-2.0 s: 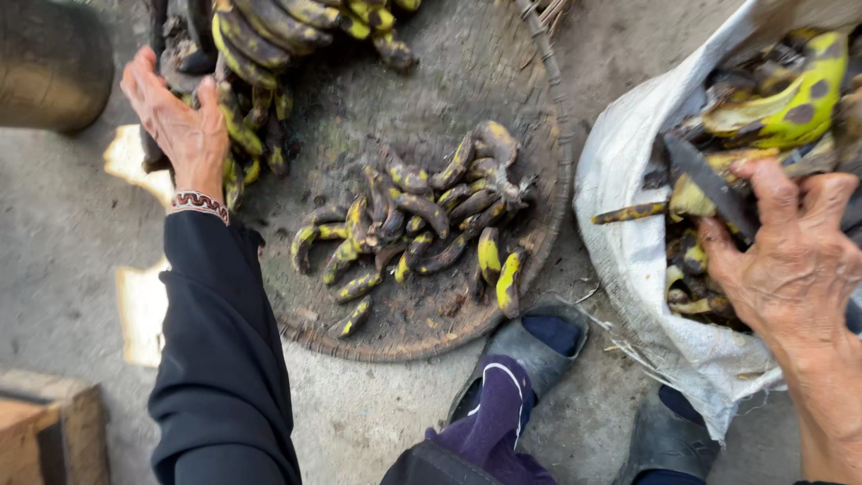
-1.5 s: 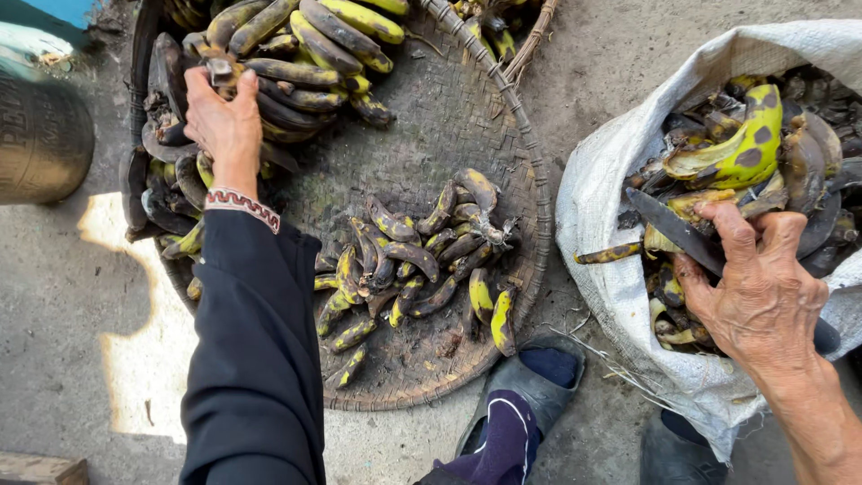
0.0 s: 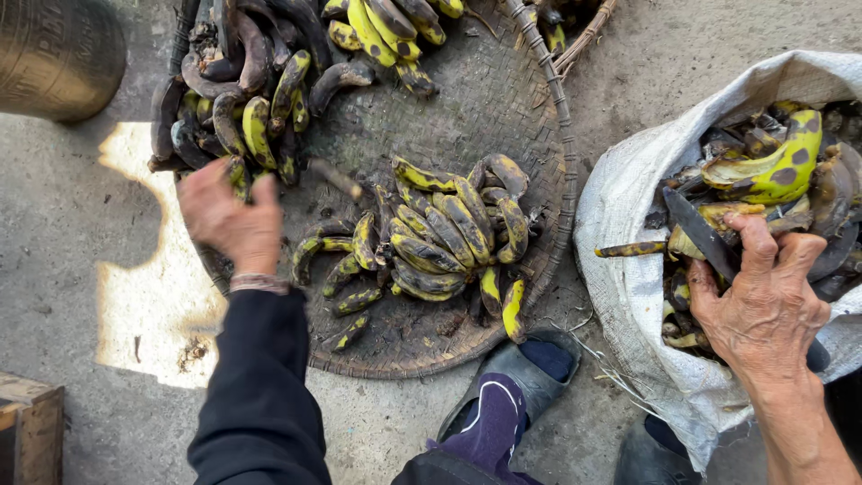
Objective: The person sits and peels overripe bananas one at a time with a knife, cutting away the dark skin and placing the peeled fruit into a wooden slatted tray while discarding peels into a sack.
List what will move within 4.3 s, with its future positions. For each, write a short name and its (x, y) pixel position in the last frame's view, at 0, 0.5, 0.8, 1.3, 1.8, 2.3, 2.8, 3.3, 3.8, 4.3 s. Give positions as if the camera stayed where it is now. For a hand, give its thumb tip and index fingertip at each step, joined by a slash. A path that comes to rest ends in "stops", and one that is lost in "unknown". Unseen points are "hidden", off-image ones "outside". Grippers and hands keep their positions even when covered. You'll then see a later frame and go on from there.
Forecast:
knife with grey handle: (734, 269) (741, 268) (745, 267) (745, 270) (746, 271) (744, 287) (746, 276) (745, 292) (746, 286) (743, 292)
bunch of blackened bananas: (242, 47) (242, 47) (242, 47) (242, 47) (242, 47) (248, 40) (379, 210) (362, 216) stops
handful of yellow-black bananas: hidden hidden hidden hidden hidden hidden (216, 95) (260, 106) (318, 188) (344, 221)
left hand: (266, 167)/(225, 147) (240, 172)/(167, 128) (287, 100)/(222, 61) (252, 89)/(211, 28) (204, 14)/outside (238, 43)/(207, 4) (363, 249)/(362, 233) (260, 120)/(223, 59) (339, 215)/(319, 179) (325, 47)/outside
right hand: (698, 271)/(739, 225) (697, 262)/(744, 205) (707, 265)/(751, 208) (711, 268)/(757, 216) (713, 273)/(757, 217) (714, 286)/(755, 234) (719, 279)/(757, 233) (715, 292)/(754, 241) (729, 287)/(760, 251) (721, 293)/(759, 253)

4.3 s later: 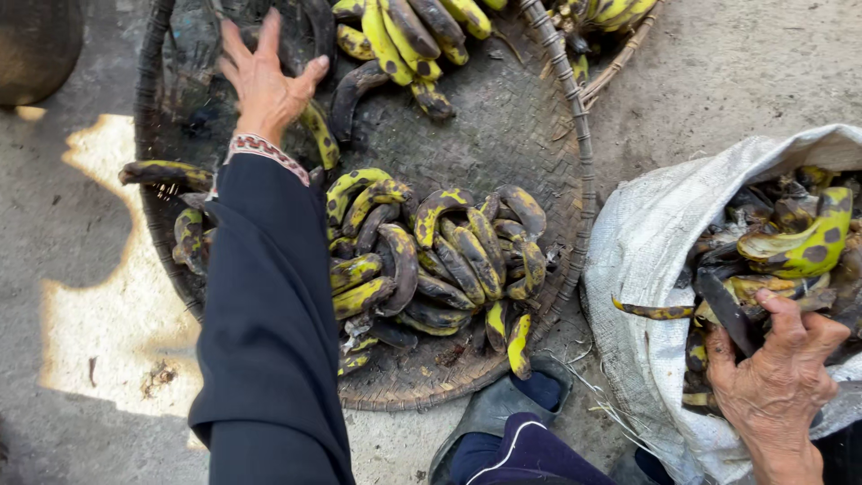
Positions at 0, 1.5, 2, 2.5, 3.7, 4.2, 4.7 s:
knife with grey handle: (748, 344) (746, 349) (743, 352) (742, 351) (743, 344) (747, 328) (756, 326)
bunch of yellow spotted bananas: hidden hidden hidden hidden (419, 183) (400, 169) (400, 169)
cluster of yellow and brown bananas: (411, 34) (413, 44) (436, 63) (459, 271) stops
left hand: (339, 56)/outside (382, 81)/(350, 33) (423, 136)/(418, 90) unknown
right hand: (725, 339)/(769, 310) (715, 339)/(764, 306) (711, 342)/(761, 314) (711, 341)/(762, 312) (723, 340)/(764, 312) (733, 326)/(771, 304) (737, 320)/(780, 302)

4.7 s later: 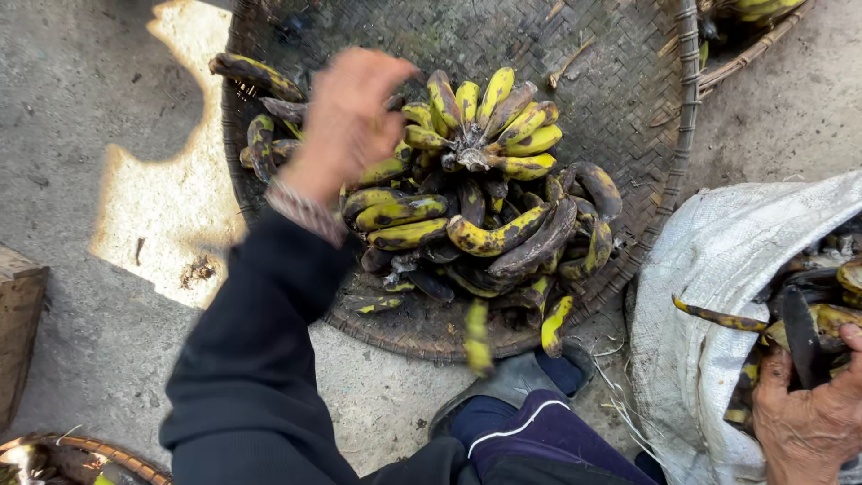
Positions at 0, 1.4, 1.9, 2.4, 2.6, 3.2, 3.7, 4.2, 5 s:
knife with grey handle: (808, 370) (833, 357) (786, 359) (708, 396) (632, 377) (577, 319) (588, 300) outside (800, 472)
long overripe banana: hidden hidden (320, 214) (438, 229) (452, 236) (526, 291) (559, 333) (670, 397) (737, 441)
left hand: (390, 135)/(415, 83) (413, 250)/(401, 215) (322, 211)/(310, 191) (426, 245)/(431, 214) (425, 237)/(442, 218) (510, 303)/(521, 275) (565, 354)/(558, 294) (697, 414)/(705, 373) (744, 484)/(760, 420)
right hand: (786, 360)/(844, 352) (803, 364)/(786, 327) (802, 339)/(760, 306) (681, 412)/(652, 376) (605, 389)/(591, 356) (543, 321)/(564, 292) (580, 310)/(587, 268) outside/(814, 431) outside/(799, 444)

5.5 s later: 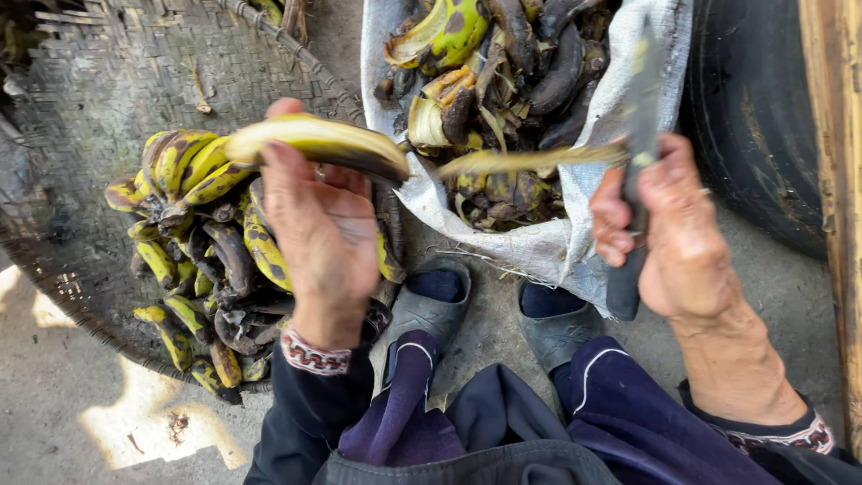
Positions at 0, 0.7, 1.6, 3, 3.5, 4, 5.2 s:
knife with grey handle: (638, 168) (552, 179) (647, 123) (475, 257) (480, 245) (539, 224) hidden
long overripe banana: (321, 141) (486, 189) (474, 183) (414, 217) (460, 243) (447, 238) hidden
wide banana peel: hidden hidden (537, 117) (498, 107) stops
left hand: (296, 157)/(306, 116) (473, 187)/(470, 152) (445, 186)/(423, 119) (337, 160)/(372, 166) (375, 178)/(425, 195) (466, 215)/(443, 151) (352, 279)/(334, 246)
right hand: (648, 169)/(619, 154) (528, 184)/(528, 176) (593, 114)/(581, 114) (493, 273)/(479, 235) (488, 260)/(488, 215) (519, 228)/(523, 190) unknown

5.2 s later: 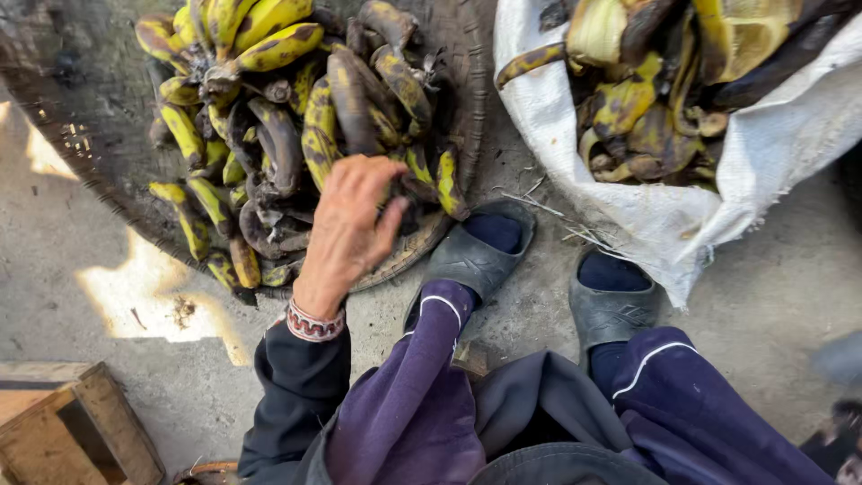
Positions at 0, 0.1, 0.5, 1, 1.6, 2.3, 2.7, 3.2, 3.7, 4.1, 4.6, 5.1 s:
knife with grey handle: hidden hidden (768, 358) (602, 247) (674, 132) (672, 113) (643, 144) (644, 185) (666, 170) (658, 182) outside (673, 225)
dark banana stalk crown: hidden hidden (399, 223) (392, 180) (598, 182) (618, 152) (594, 202) (602, 255) (626, 244) (629, 231) (812, 156) (756, 77)
small green-black banana: hidden hidden hidden (323, 222) (353, 221) (368, 182) hidden hidden hidden hidden hidden hidden
small mottled yellow banana: hidden hidden hidden hidden (488, 182) (515, 175) (483, 233) (423, 286) (396, 171) (432, 174) stops
short blackened banana: hidden hidden hidden hidden (487, 239) (477, 234) (483, 259) (491, 287) (529, 273) (550, 272) (538, 258) (507, 153)
left hand: (401, 204)/(391, 162) (405, 230)/(388, 181) (337, 232)/(351, 198) (354, 234)/(335, 205) (439, 248)/(452, 215) (431, 240)/(357, 153) (496, 264)/(497, 211) (410, 231)/(430, 209) (553, 305)/(566, 226) (567, 322)/(574, 243) (557, 297)/(572, 244) (506, 164)/(496, 109)

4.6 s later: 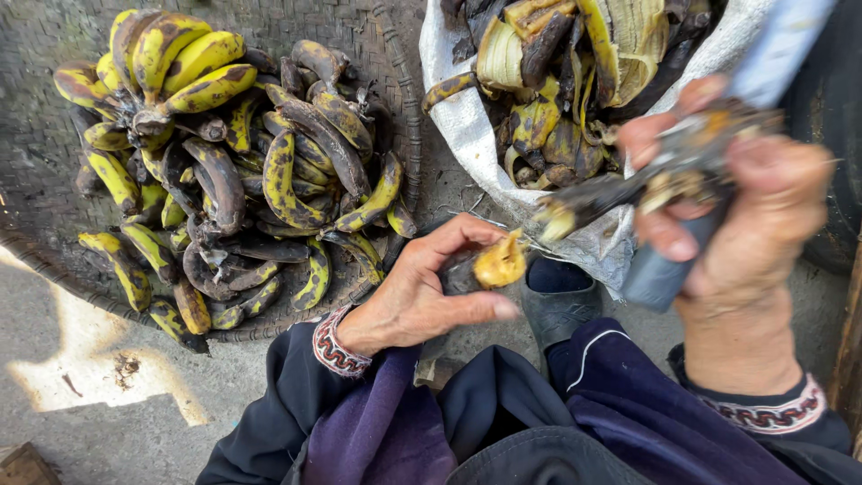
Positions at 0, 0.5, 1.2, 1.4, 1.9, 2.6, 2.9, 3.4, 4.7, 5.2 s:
knife with grey handle: (734, 128) (593, 224) (518, 201) (532, 199) (558, 217) (625, 175) (709, 135) (596, 179) hidden (536, 237)
dark banana stalk crown: (694, 155) (640, 94) stops
short blackened banana: (482, 267) (441, 172) (442, 179) (446, 194) (469, 172) (489, 200) (494, 186) (525, 172) (471, 182) (422, 158)
left hand: (503, 301)/(512, 251) (441, 182)/(427, 134) (464, 186)/(416, 155) (486, 202)/(427, 162) (469, 181)/(457, 130) (506, 250)/(497, 138) (509, 228)/(499, 134) (513, 225)/(499, 138) (445, 160)/(463, 114) (351, 112)/(406, 104)
right hand: (755, 145)/(701, 119) (603, 220)/(554, 184) (533, 234)/(525, 164) (555, 219)/(522, 171) (561, 234)/(551, 187) (631, 188)/(634, 146) (668, 140)/(675, 96) (545, 198)/(553, 179) (651, 161)/(651, 88) (545, 274)/(519, 237)

